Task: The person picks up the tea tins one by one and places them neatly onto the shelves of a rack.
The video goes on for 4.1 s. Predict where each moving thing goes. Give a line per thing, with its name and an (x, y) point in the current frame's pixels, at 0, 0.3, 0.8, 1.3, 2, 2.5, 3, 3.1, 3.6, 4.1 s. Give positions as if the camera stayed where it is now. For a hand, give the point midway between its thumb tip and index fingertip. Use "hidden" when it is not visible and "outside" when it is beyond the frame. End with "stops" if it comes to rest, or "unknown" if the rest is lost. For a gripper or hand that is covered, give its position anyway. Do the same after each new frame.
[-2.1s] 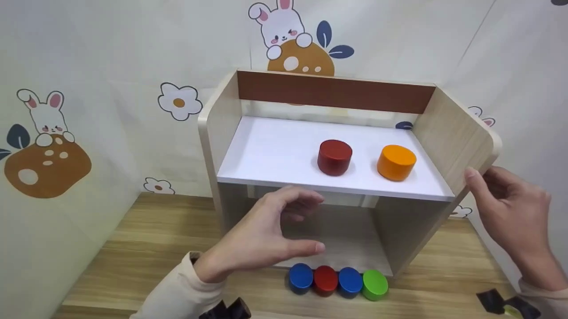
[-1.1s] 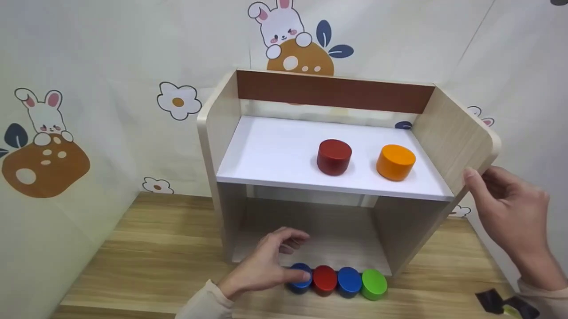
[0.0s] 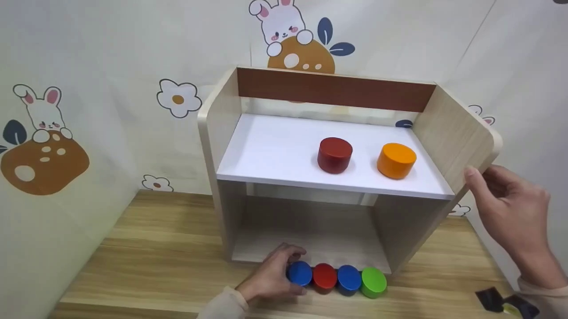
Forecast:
blue round tea tin: (300, 276) (300, 276) (300, 275) (300, 279) (299, 276) (298, 262) (301, 250) (302, 248) (303, 234) (301, 212)
left hand: (303, 276) (303, 279) (303, 283) (301, 287) (300, 284) (297, 270) (303, 258) (305, 256) (306, 242) (303, 218)

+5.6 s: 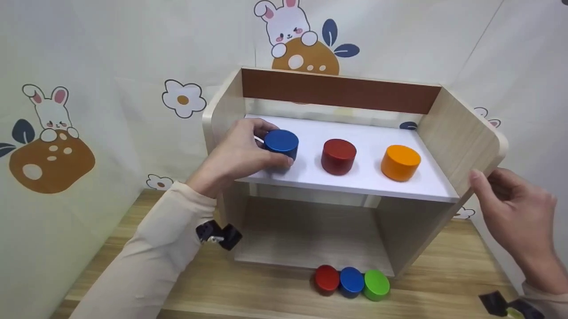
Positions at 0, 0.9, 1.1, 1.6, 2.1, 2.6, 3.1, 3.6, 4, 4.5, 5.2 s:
left hand: (280, 149) (279, 151) (279, 151) (275, 147) (277, 153) (302, 192) (320, 231) (328, 255) (335, 269) (330, 279) (326, 288)

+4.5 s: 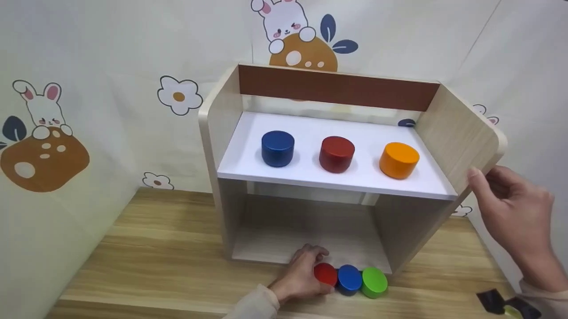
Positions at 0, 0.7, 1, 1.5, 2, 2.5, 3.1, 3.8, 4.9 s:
red round tea tin: (325, 276) (325, 278) (326, 280) (325, 275) (328, 240) (338, 232) (342, 237) stops
left hand: (329, 276) (324, 286) (323, 288) (325, 280) (327, 246) (337, 239) (340, 244) (342, 247) (330, 251)

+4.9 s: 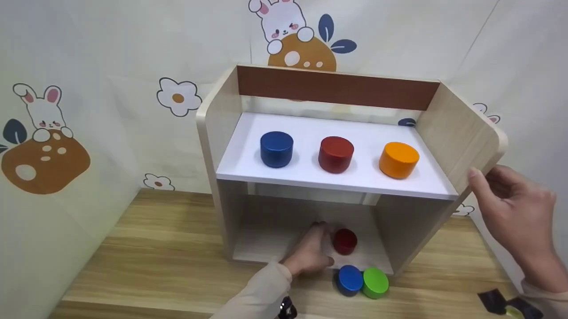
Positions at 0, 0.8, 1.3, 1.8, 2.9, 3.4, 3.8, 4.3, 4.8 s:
blue round tea tin: (350, 280) (350, 280) (352, 284) (352, 286) (334, 259) (313, 242) (306, 238) stops
left hand: (330, 251) (347, 285) (351, 292) (351, 295) (332, 265) (311, 247) (303, 241) stops

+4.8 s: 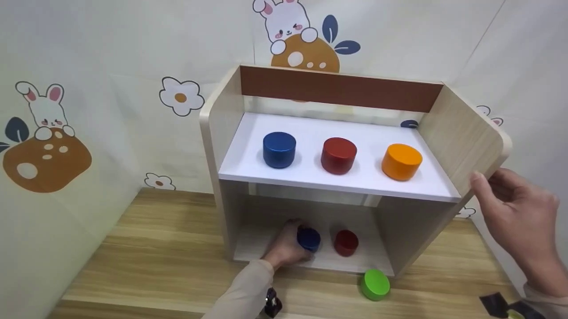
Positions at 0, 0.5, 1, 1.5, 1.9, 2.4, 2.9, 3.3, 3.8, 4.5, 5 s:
green round tea tin: (375, 284) (375, 284) (375, 284) (375, 284) (376, 283) (379, 286) (380, 290) (383, 295) (370, 290) (321, 258) (289, 241)
left hand: (305, 243) (307, 239) (336, 255) (366, 281) (373, 288) (374, 293) (376, 296) (381, 302) (368, 298) (321, 264) (288, 247)

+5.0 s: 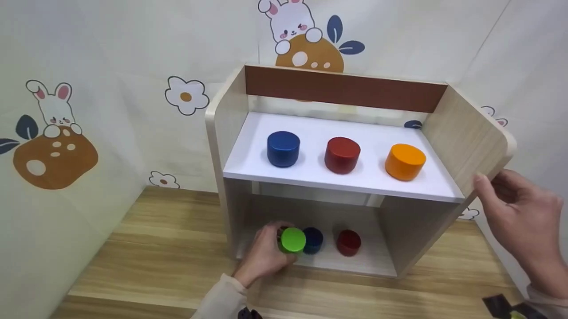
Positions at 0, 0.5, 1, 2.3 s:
green round tea tin: (292, 240) (279, 236) stops
left hand: (291, 246) (276, 241) (271, 241) (271, 239)

